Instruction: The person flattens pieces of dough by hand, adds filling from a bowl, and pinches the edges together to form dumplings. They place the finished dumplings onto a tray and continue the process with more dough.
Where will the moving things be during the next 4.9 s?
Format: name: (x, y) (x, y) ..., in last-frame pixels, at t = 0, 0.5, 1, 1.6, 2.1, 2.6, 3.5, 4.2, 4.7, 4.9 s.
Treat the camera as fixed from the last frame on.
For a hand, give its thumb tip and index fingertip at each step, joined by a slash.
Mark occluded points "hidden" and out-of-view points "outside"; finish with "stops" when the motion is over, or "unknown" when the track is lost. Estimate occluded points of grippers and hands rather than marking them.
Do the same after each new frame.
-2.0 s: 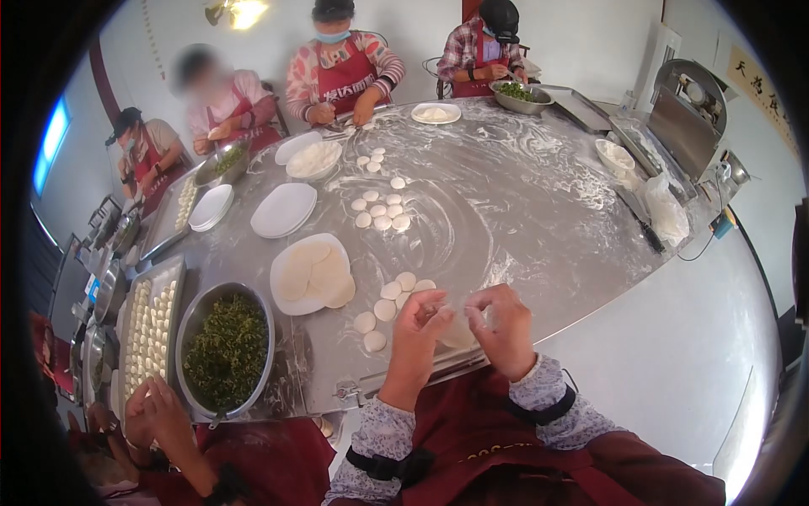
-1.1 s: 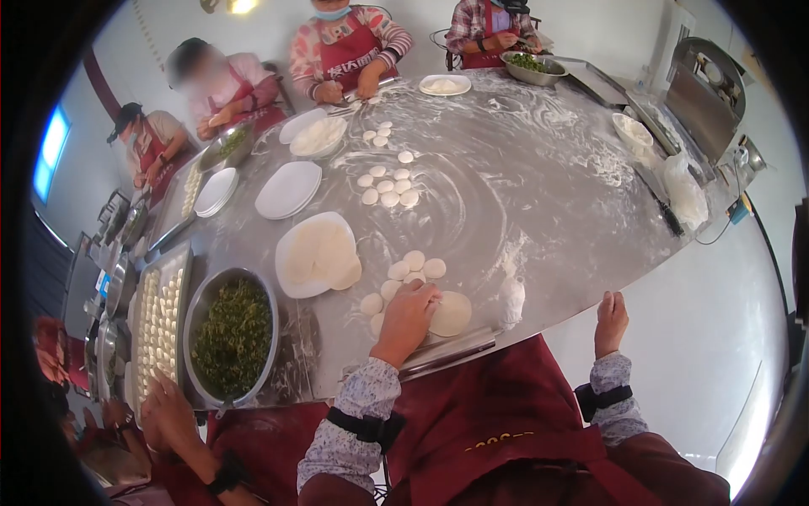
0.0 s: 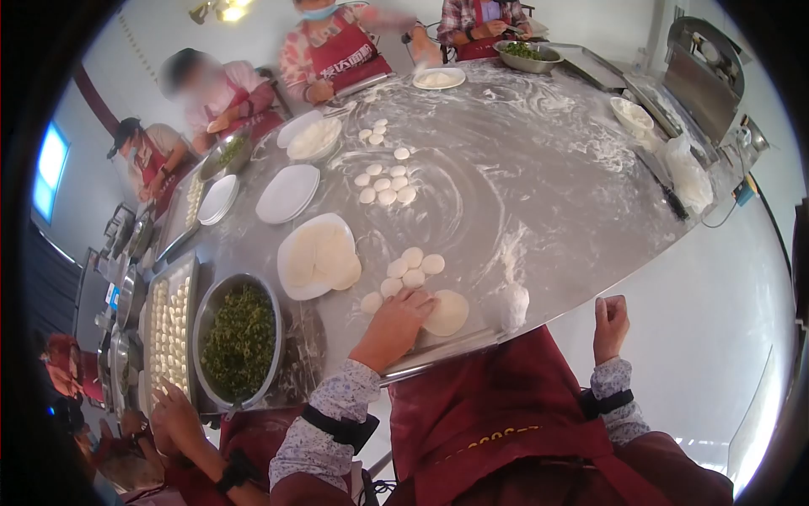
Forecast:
metal dough roller with handle: (442, 354) (442, 354) (425, 355) (427, 352) (436, 345) (454, 313) (454, 309) (441, 346) (455, 325) (449, 331)
flat round dough wrapper: (446, 312) (444, 311) (413, 305) hidden hidden hidden hidden hidden hidden hidden
small dough round: (378, 322) (378, 322) (378, 322) (401, 324) (455, 319) hidden hidden (463, 315) (466, 308) (466, 305)
left hand: (421, 317)/(434, 303) (436, 297)/(429, 293) (427, 296)/(422, 288) (404, 323)/(391, 309) (458, 304)/(452, 303) (454, 292)/(451, 287) (455, 287)/(451, 286) (454, 306)/(452, 303) (460, 298)/(457, 296) (458, 291)/(455, 287)
right hand: (600, 300)/(603, 306) (542, 291)/(547, 298) (490, 274)/(487, 272) (489, 266)/(489, 271) (471, 243)/(481, 251) (460, 223)/(467, 231) (455, 221)/(464, 226) (485, 252)/(490, 256) (471, 234)/(478, 239) (477, 238)/(484, 241)

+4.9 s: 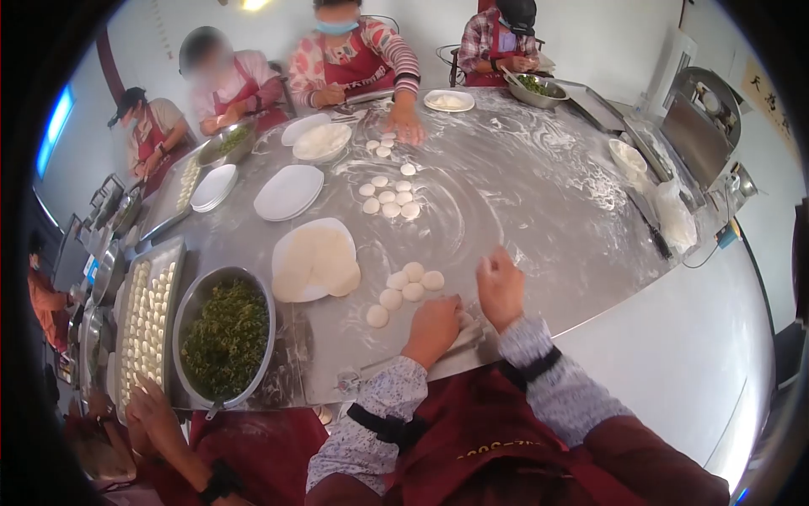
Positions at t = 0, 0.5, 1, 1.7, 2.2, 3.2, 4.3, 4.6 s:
metal dough roller with handle: (451, 345) (442, 360) (439, 364) (460, 329) (460, 330) (421, 366) (440, 353) (451, 323)
small dough round: (464, 323) (458, 333) (450, 332) hidden hidden (301, 268) hidden hidden
small dough round: (377, 316) (377, 316) (377, 316) (377, 316) (377, 316) (377, 316) (457, 330) (456, 329)
left hand: (457, 308)/(454, 304) (451, 318)/(449, 315) (444, 317)/(440, 313) (457, 311)/(456, 305) (454, 307)/(452, 302) (319, 295)/(313, 292) (455, 322)/(450, 319) (451, 305)/(445, 303)
right hand: (484, 259)/(490, 263) (493, 271)/(498, 276) (498, 283)/(505, 289) (468, 244)/(474, 248) (469, 246)/(477, 252) (493, 275)/(500, 283) (491, 273)/(498, 280) (461, 239)/(469, 247)

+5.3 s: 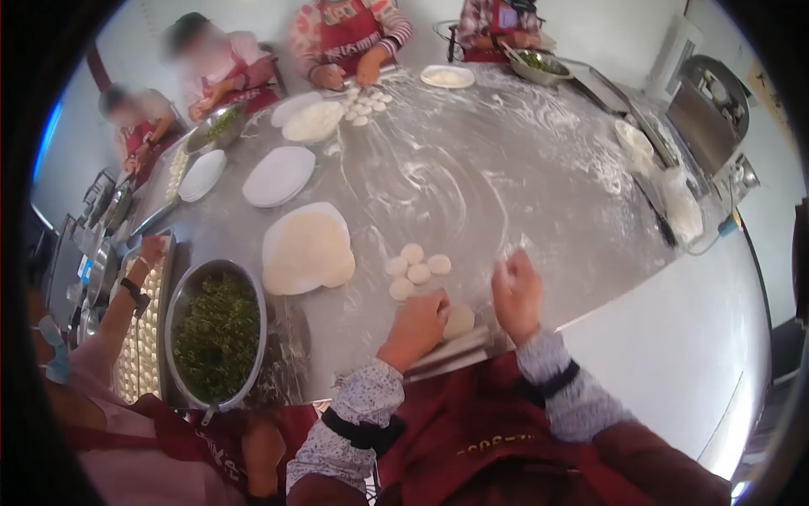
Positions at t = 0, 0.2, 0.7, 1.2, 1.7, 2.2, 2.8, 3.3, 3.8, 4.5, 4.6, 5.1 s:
metal dough roller with handle: (437, 354) (459, 317) (455, 329) (448, 343) (441, 355) (442, 356) (462, 320) (466, 321) (469, 332) (436, 360) (439, 360) (443, 358)
small dough round: (456, 320) (458, 319) (461, 317) (464, 315) (458, 322) (457, 321) hidden hidden hidden (425, 289) (435, 293) (461, 286)
left hand: (450, 310)/(444, 307) (454, 291)/(448, 288) (456, 294)/(454, 291) (455, 304)/(453, 297) (449, 304)/(446, 305) (447, 305)/(445, 302) (456, 303)/(454, 299) (461, 306)/(459, 296) (466, 311)/(462, 302) (419, 275)/(423, 274) (424, 277)/(431, 275) (452, 276)/(452, 269)
right hand: (493, 259)/(501, 266) (461, 224)/(470, 231) (475, 237)/(484, 243) (489, 252)/(498, 259) (499, 263)/(506, 269) (499, 262)/(506, 269) (473, 234)/(480, 239) (474, 234)/(482, 238) (488, 251)/(495, 254) (500, 272)/(508, 273) (495, 271)/(501, 269) (484, 284)/(490, 284)

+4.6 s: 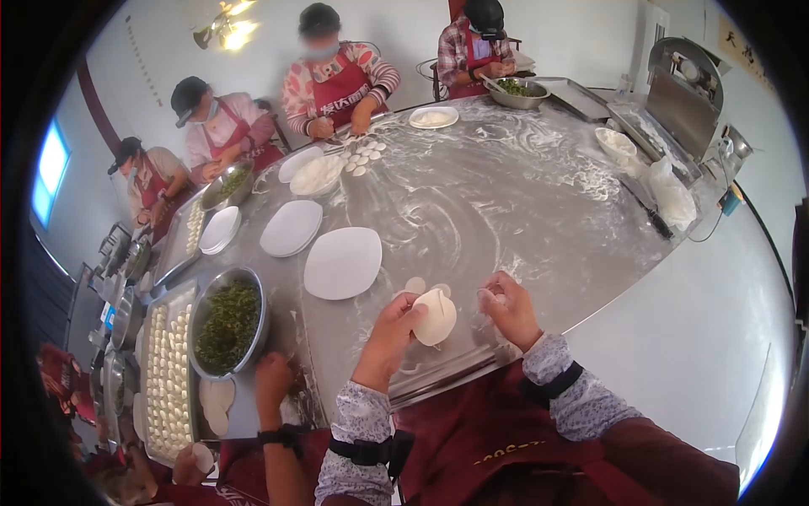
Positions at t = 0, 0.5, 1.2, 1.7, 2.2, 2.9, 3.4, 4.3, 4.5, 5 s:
metal dough roller with handle: (445, 376) (449, 373) (449, 373) (440, 375) (435, 378) (453, 364) (448, 372) (446, 371) (461, 334) (462, 340)
small dough round: (434, 316) (458, 308) (434, 303) (333, 273) stops
small dough round: hidden hidden hidden hidden (408, 350) (465, 342) (463, 346) (460, 343) hidden hidden
left hand: (421, 303)/(428, 301) (446, 299)/(446, 293) (416, 289)/(417, 284) (415, 326)/(420, 314) (403, 345)/(397, 343) (462, 328)/(454, 327) (455, 334)/(450, 332) (449, 326)/(446, 325) (458, 317)/(454, 315) (458, 319)/(456, 316)
right hand: (485, 291)/(491, 288) (478, 303)/(483, 303) (479, 305)/(482, 304) (479, 299)/(488, 301) (481, 298)/(491, 302) (484, 283)/(490, 289) (488, 291)/(494, 294) (481, 281)/(488, 285) (458, 260)/(467, 263) (463, 264)/(471, 268)

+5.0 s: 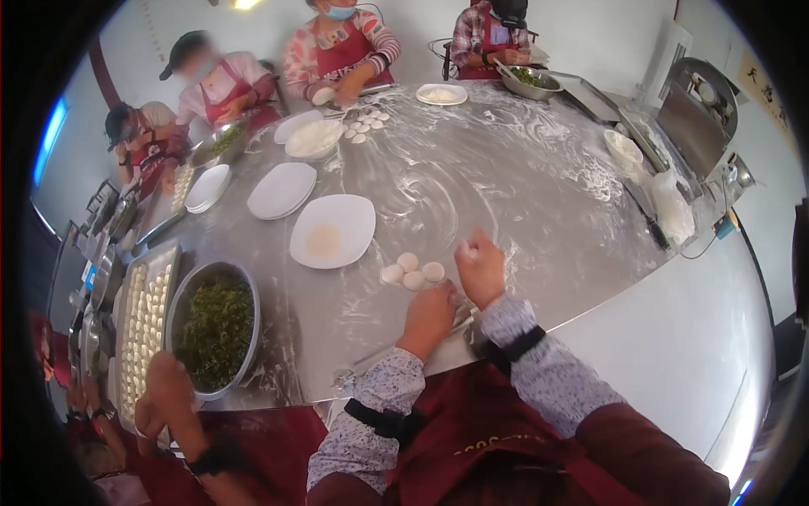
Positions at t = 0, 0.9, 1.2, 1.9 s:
metal dough roller with handle: (454, 324) (451, 330) (451, 333) (439, 350)
right hand: (463, 244)/(470, 249) (465, 247)/(471, 250) (471, 251)/(478, 254) (486, 269)/(493, 273)

